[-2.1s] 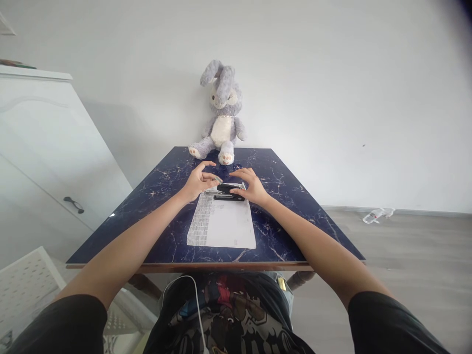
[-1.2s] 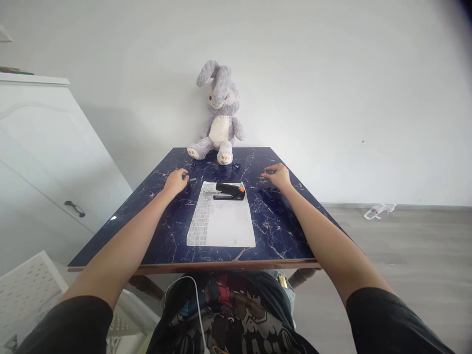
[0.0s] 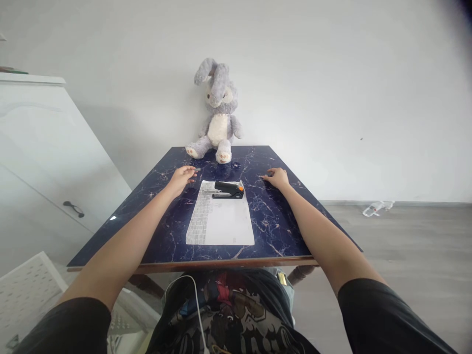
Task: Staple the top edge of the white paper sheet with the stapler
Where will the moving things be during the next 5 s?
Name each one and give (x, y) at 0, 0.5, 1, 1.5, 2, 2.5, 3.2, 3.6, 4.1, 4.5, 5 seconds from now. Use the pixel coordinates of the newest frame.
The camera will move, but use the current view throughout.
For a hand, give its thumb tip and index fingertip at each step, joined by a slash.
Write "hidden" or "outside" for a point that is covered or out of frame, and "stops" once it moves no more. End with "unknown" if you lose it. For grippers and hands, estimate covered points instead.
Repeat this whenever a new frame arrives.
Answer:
small silver staple strip: (197, 170) (188, 164) (190, 167) (204, 175) (209, 186) hidden hidden hidden hidden hidden hidden
left hand: (197, 171)/(195, 170) (183, 160)/(184, 161) (191, 161)/(191, 162) (209, 178)/(208, 174) (213, 194)/(214, 187) (214, 195)/(213, 188) (213, 195)/(213, 189) (214, 195)/(213, 189) (211, 196)/(212, 190) (208, 196)/(208, 192) (201, 197)/(204, 193)
right hand: (262, 176)/(267, 172) (262, 177)/(266, 173) (261, 177)/(266, 173) (262, 177)/(265, 174) (262, 177)/(265, 173) (263, 177)/(265, 173) (263, 177)/(265, 174) (263, 177)/(265, 174) (263, 177)/(265, 174) (263, 177)/(265, 174) (254, 174)/(253, 172)

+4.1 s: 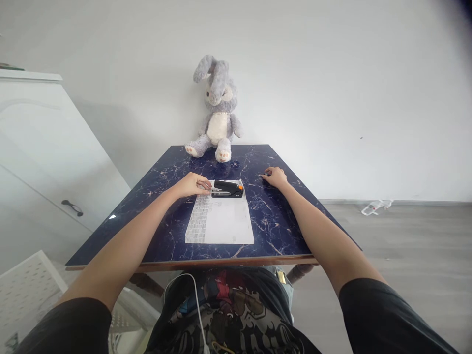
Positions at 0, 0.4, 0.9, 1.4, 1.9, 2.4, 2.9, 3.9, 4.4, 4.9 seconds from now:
black stapler with orange button: (228, 189) (228, 189) (228, 189) (228, 189) (228, 189) (229, 189) (229, 189) (254, 181) (249, 185) (246, 184)
left hand: (211, 195)/(211, 189) (207, 194)/(208, 191) (200, 195)/(204, 192) (204, 193)/(205, 192) (209, 191)/(209, 188) (212, 187)/(224, 179) (214, 187)/(224, 181) (221, 193)/(223, 188) (231, 205)/(242, 197) (232, 205)/(243, 197)
right hand: (263, 176)/(265, 173) (263, 176)/(264, 173) (253, 173)/(253, 171) (240, 197)/(237, 190) (240, 198)/(238, 191) (240, 198)/(236, 189) (241, 197)/(237, 189) (255, 187)/(254, 182) (249, 192)/(247, 187) (238, 170)/(240, 181)

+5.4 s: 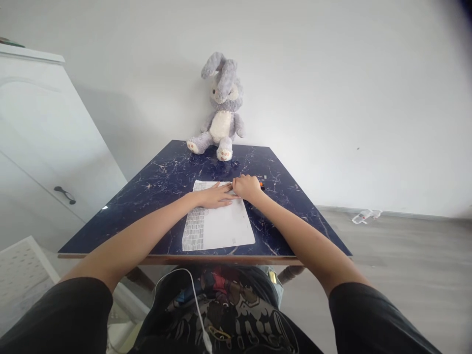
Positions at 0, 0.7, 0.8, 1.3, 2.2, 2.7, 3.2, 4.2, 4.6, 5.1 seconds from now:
black stapler with orange button: (249, 185) (259, 179) (259, 178) (226, 191) (269, 191) (227, 190) (199, 189) (241, 188) (236, 183) (236, 185)
white paper sheet with writing: (218, 215) (218, 215) (218, 215) (218, 215) (261, 211) (212, 209) (181, 211) (230, 207) stops
left hand: (231, 204)/(241, 199) (229, 202)/(238, 195) (230, 202)/(237, 196) (214, 175)/(214, 182) (223, 194)/(228, 190) unknown
right hand: (234, 182)/(238, 186) (255, 182)/(261, 180) (254, 178)/(260, 178) (225, 195)/(229, 193) (257, 184)/(253, 178) (216, 180)/(214, 172) (191, 173)/(188, 176) (241, 190)/(243, 188) (237, 185)/(234, 177) (242, 184)/(234, 180)

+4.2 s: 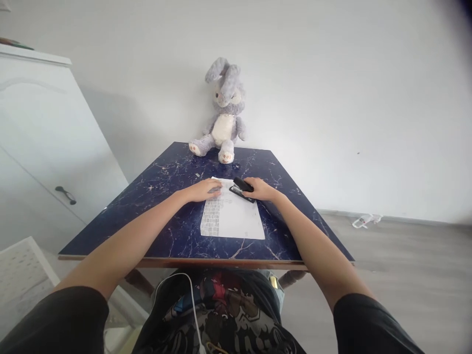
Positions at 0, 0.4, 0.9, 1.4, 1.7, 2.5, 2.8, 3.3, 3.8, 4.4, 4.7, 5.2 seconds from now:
black stapler with orange button: (243, 190) (238, 185) (238, 187) (238, 187) (237, 187) (230, 182) (230, 183) (234, 184) stops
left hand: (220, 193)/(223, 187) (221, 198)/(221, 185) (218, 191)/(221, 185) (215, 187)/(220, 184) (215, 188)/(219, 184) (218, 180)/(216, 176) (216, 181)/(217, 179) (213, 170)/(210, 168) (224, 182)/(222, 178) (203, 167)/(201, 170) (194, 178)/(199, 176) (214, 174)/(215, 173)
right hand: (244, 192)/(245, 190) (239, 187)/(236, 178) (244, 186)/(236, 182) (248, 190)/(239, 182) (245, 188)/(238, 183) (240, 183)/(228, 180) (239, 184)/(227, 181) (236, 189)/(236, 184) (227, 189)/(227, 177) (249, 175)/(247, 172) (265, 178)/(265, 178) (250, 174)/(248, 173)

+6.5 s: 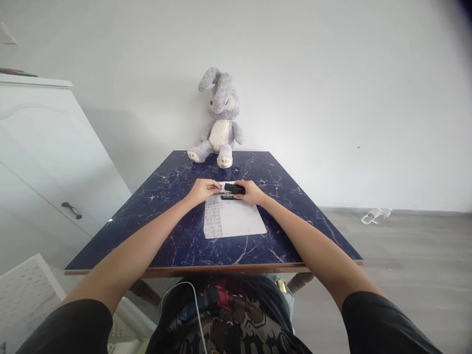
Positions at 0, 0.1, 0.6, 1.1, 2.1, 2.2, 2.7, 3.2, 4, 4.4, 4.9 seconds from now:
left hand: (223, 191)/(221, 189) (223, 191)/(221, 188) (224, 194)/(223, 187) (224, 195)/(223, 189) (223, 196)/(223, 195) (222, 196)/(223, 195) (223, 196)/(224, 195) (218, 197)/(217, 196) (214, 196)/(214, 197) (218, 198)/(217, 200) (221, 196)/(220, 200)

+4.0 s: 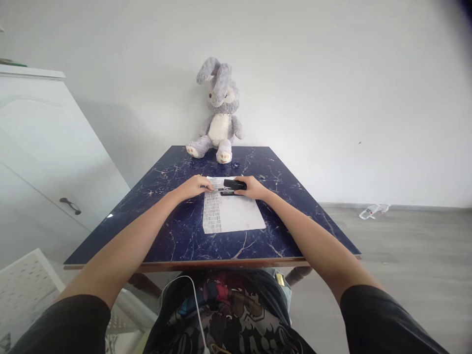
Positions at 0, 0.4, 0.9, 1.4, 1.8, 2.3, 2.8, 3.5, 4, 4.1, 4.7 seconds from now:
black stapler with orange button: (235, 187) (234, 190) (233, 190) (233, 190) (234, 190) (233, 190) (234, 189) (232, 189) (258, 178) (256, 179) (249, 183)
white paper sheet with writing: (232, 205) (232, 205) (232, 205) (232, 205) (232, 205) (232, 205) (232, 205) (232, 205) (228, 208) (227, 209) (223, 211)
left hand: (213, 191)/(213, 192) (217, 193)/(216, 196) (220, 192)/(219, 196) (222, 193)/(221, 195) (222, 192)/(221, 195) (222, 192)/(221, 195) (222, 189)/(222, 185) (225, 191)/(226, 179) (223, 196)/(223, 190) (224, 196)/(223, 190) (225, 203)/(238, 198)
right hand: (236, 192)/(232, 185) (234, 195)/(232, 188) (234, 195)/(232, 188) (234, 195)/(232, 188) (235, 195)/(232, 188) (234, 195)/(232, 187) (234, 194)/(232, 188) (229, 193)/(229, 186) (256, 180)/(255, 175) (253, 182)/(251, 177) (245, 187)/(242, 181)

